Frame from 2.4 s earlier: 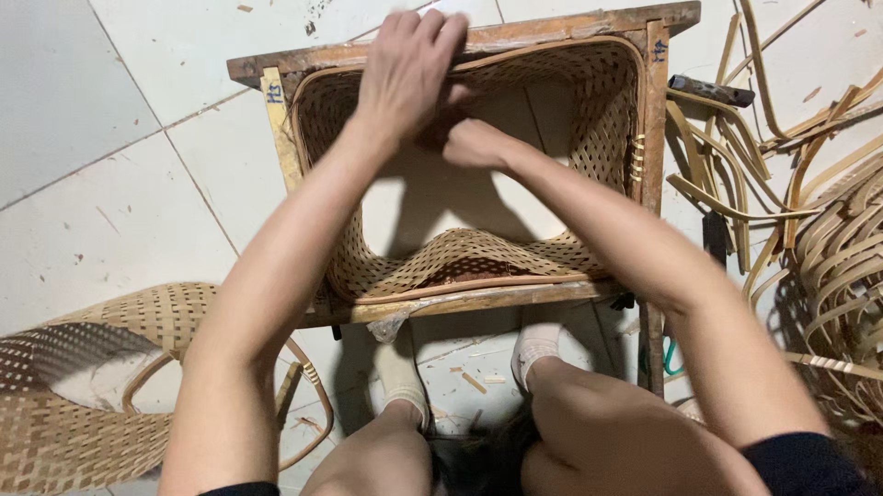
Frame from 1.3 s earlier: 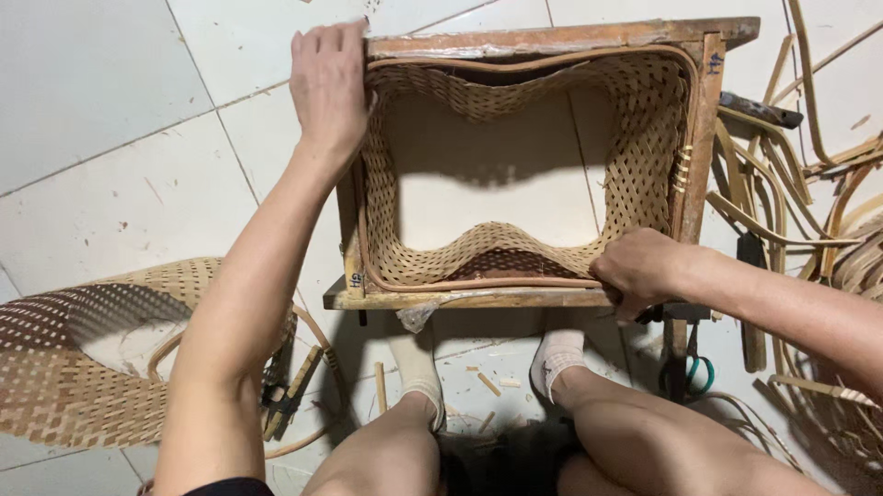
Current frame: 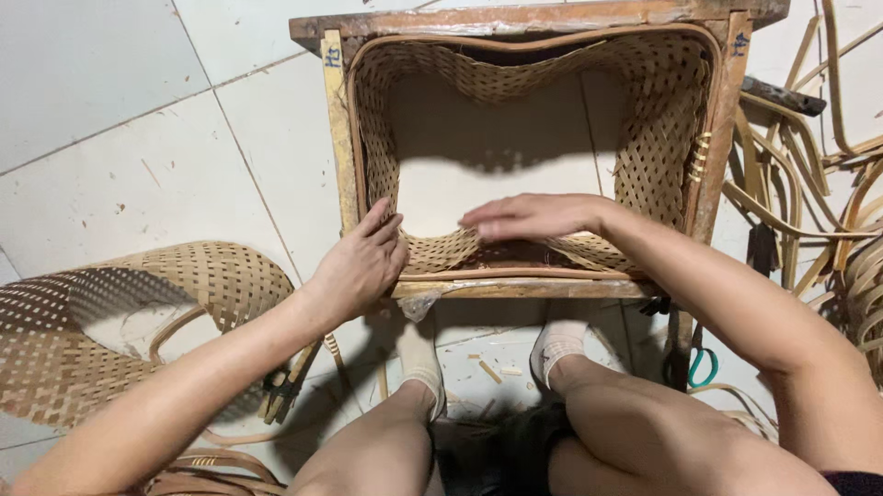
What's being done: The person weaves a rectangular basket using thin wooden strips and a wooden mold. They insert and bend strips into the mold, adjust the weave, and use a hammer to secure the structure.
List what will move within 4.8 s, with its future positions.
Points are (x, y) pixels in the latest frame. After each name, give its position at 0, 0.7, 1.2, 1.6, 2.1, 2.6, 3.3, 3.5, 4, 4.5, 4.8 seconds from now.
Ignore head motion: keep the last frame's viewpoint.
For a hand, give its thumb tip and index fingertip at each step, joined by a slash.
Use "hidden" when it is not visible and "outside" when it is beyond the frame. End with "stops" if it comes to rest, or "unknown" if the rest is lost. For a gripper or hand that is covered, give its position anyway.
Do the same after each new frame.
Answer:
woven bamboo basket body: (531, 154) (518, 161) (468, 159) (437, 156) (410, 150) (457, 154) (474, 152) (475, 152) (476, 143) (472, 136) (465, 129)
left hand: (393, 305)/(402, 233) (498, 112)/(509, 79) (452, 70)/(451, 75) (425, 74)/(427, 71) (417, 291)/(423, 234) (449, 299)/(451, 250) (477, 81)/outside (472, 44)/outside (474, 45)/outside (454, 11)/outside (468, 42)/outside
right hand: (484, 235)/(465, 222) (658, 56)/outside unknown

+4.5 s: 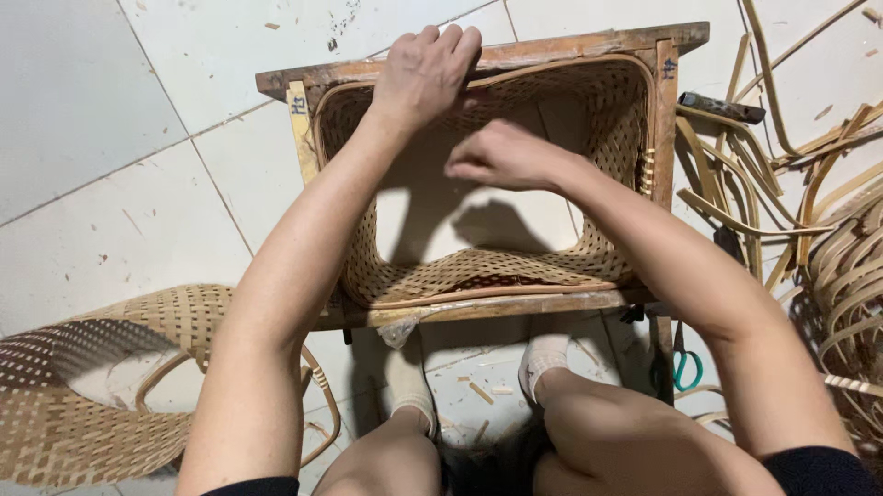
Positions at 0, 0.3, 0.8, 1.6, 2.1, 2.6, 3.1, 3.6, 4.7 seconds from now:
woven bamboo basket body: (486, 182) (481, 177) (480, 175) (475, 175) (461, 178) (468, 186) stops
thin bamboo hoop: (825, 76) (825, 76) (825, 76) (825, 76) (825, 76) (825, 76) outside (589, 93) (484, 163)
left hand: (462, 71)/(461, 42) (474, 96)/(454, 44) (464, 78)/(459, 40) (446, 47)/(456, 39) (433, 62)/(438, 52) (618, 410)/(703, 292) (563, 358)/(609, 301) (618, 245)/(685, 180) (494, 253)/(502, 244)
right hand: (448, 160)/(451, 161) (505, 60)/(504, 62) (492, 68)/(496, 54) (454, 129)/(442, 130) (423, 142)/(424, 136) (771, 85)/(783, 61) (781, 102)/(779, 100) (616, 178)/(562, 140) (541, 56)/(555, 45)

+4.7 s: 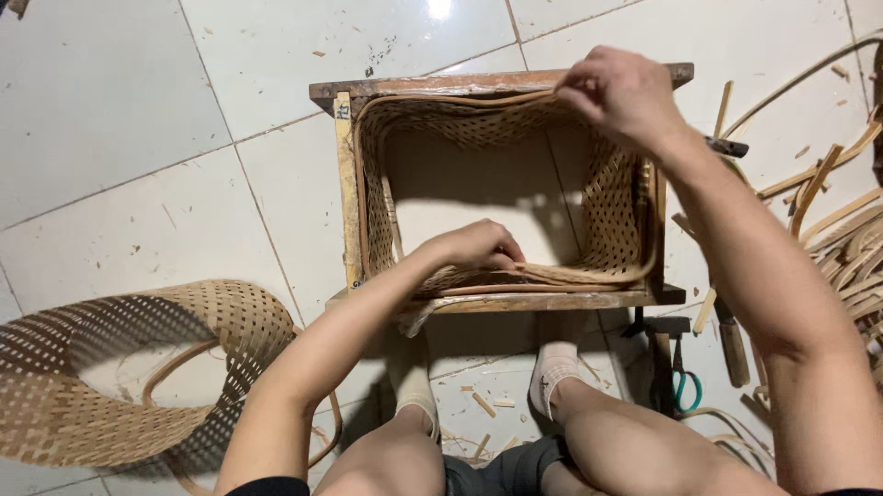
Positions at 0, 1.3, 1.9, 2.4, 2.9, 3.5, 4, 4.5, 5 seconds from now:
thin bamboo hoop: (508, 186) (495, 198) (495, 200) (500, 198) (501, 193) (498, 202) (497, 201) (495, 209) (495, 209)
left hand: (513, 270)/(520, 263) (449, 144)/(454, 142) (465, 137)/(464, 148) (450, 219)/(445, 214) (428, 268)/(413, 251) (480, 250)/(497, 248) (503, 108)/(492, 73) (470, 112)/(473, 97) (472, 106)/(474, 84)
right hand: (563, 96)/(574, 87) (626, 195)/(620, 164) (599, 209)/(593, 168) (508, 264)/(491, 261) (502, 243)/(503, 240) (505, 272)/(508, 274) (481, 147)/(489, 154) (506, 105)/(509, 95) (518, 90)/(498, 67)

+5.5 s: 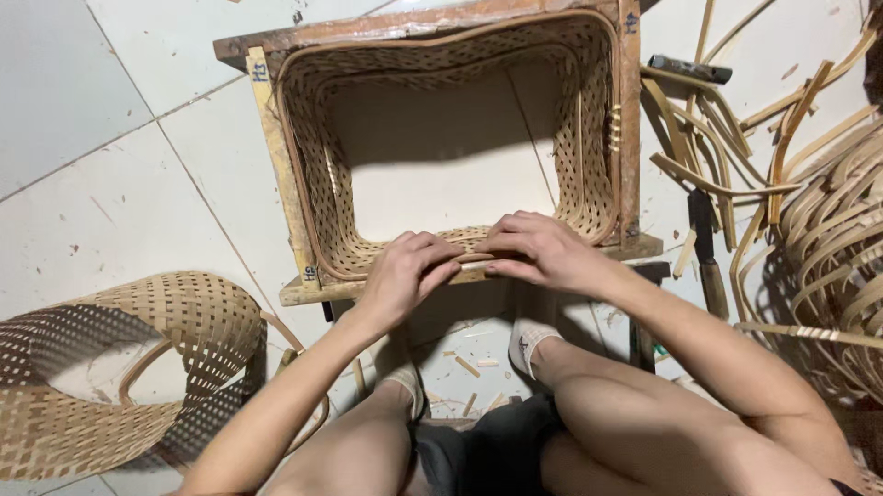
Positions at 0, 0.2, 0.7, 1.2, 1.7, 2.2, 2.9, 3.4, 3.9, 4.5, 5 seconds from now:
woven bamboo basket body: (453, 145) (438, 155) (432, 165) (448, 158) stops
thin bamboo hoop: (814, 361) (814, 361) (814, 361) (814, 361) outside (761, 257) (560, 116) (516, 113) (488, 102) (485, 105) (483, 111)
left hand: (458, 267)/(455, 251) (451, 270)/(450, 256) (434, 296)/(431, 263) (395, 372)/(392, 329) outside/(236, 472) (388, 279)/(321, 131) (343, 225)/(336, 197) (365, 262)/(358, 249) (387, 294)/(361, 244) (369, 277)/(357, 255) (359, 271)/(352, 263)
right hand: (491, 263)/(486, 243) (479, 266)/(478, 254) (458, 292)/(462, 263) (816, 386)/(868, 374) outside (737, 9)/outside (493, 265)/(440, 244) (473, 246)/(419, 242) (441, 254)/(420, 242) (440, 256)/(419, 246) (513, 146)/(497, 119)

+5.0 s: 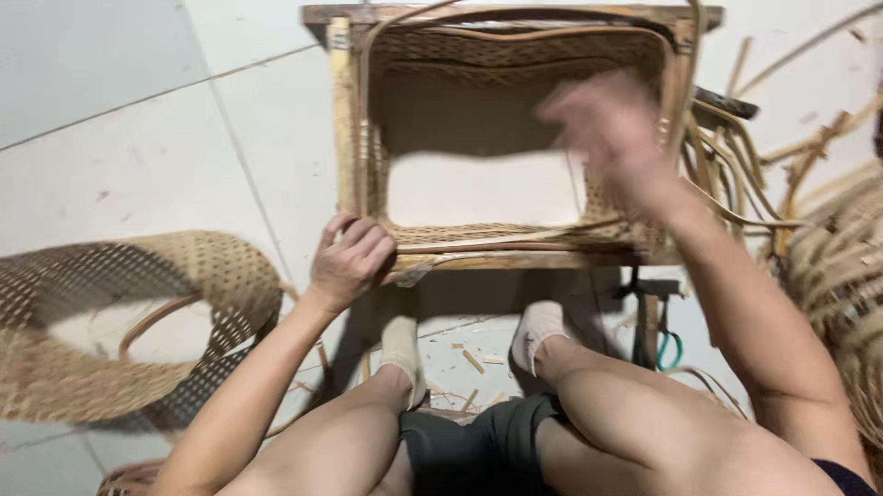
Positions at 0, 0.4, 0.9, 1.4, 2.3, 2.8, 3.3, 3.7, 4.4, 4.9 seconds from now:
thin bamboo hoop: (524, 117) (506, 117) (497, 127) (496, 127) (488, 138) (490, 141) (493, 159) (489, 155) (482, 159) (496, 152)
left hand: (391, 248)/(386, 240) (389, 253)/(384, 246) (387, 258)/(382, 245) (389, 257)/(380, 245) (403, 296)/(386, 267) (395, 281)/(387, 260) (451, 110)/(475, 32) (462, 79)/(485, 61) (478, 99)/(484, 96) (469, 74)/(480, 53)
right hand: (558, 146)/(549, 120) (673, 44)/(675, 51) (670, 96)/(676, 89) (628, 276)/(611, 228) (631, 266)/(607, 232) (474, 5)/(462, 4) (482, 79)/(477, 74) (629, 141)/(667, 112) (657, 155)/(650, 137) (573, 102)/(579, 75)

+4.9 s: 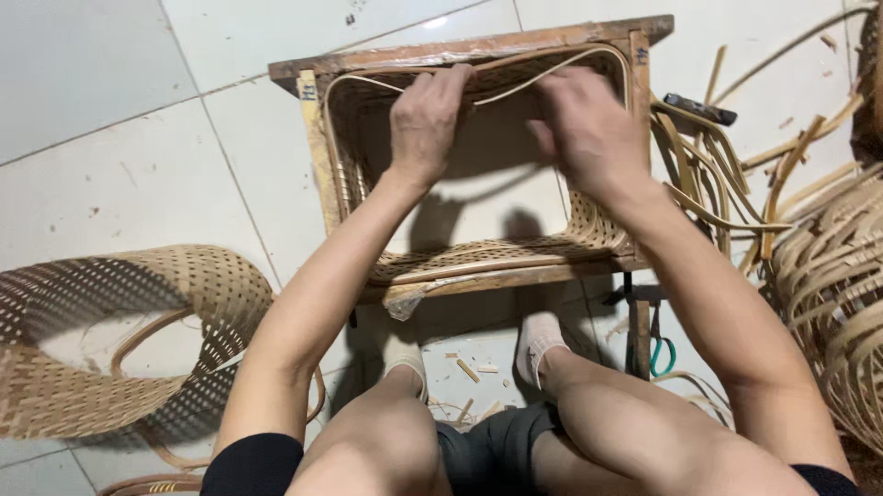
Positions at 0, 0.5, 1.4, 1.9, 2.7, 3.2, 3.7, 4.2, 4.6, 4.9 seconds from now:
thin bamboo hoop: (480, 165) (485, 167) (491, 167) (477, 174) (474, 173) (472, 170) (465, 170) (473, 172) (498, 160) (500, 158)
left hand: (453, 90)/(463, 70) (339, 155)/(305, 123) (388, 115)/(332, 51) (506, 114)/(467, 34) (501, 106)/(462, 44) (503, 100)/(463, 55) (490, 167)/(486, 124) (499, 258)/(502, 246) (374, 251)/(372, 244) (373, 245)/(358, 243)
right hand: (554, 117)/(558, 91) (468, 106)/(465, 102) (464, 140)/(454, 130) (449, 275)/(463, 260) (450, 272)/(457, 260) (449, 265)/(459, 256) (566, 236)/(567, 229) (618, 227)/(628, 224) (508, 253)/(493, 235) (461, 257)/(444, 251)

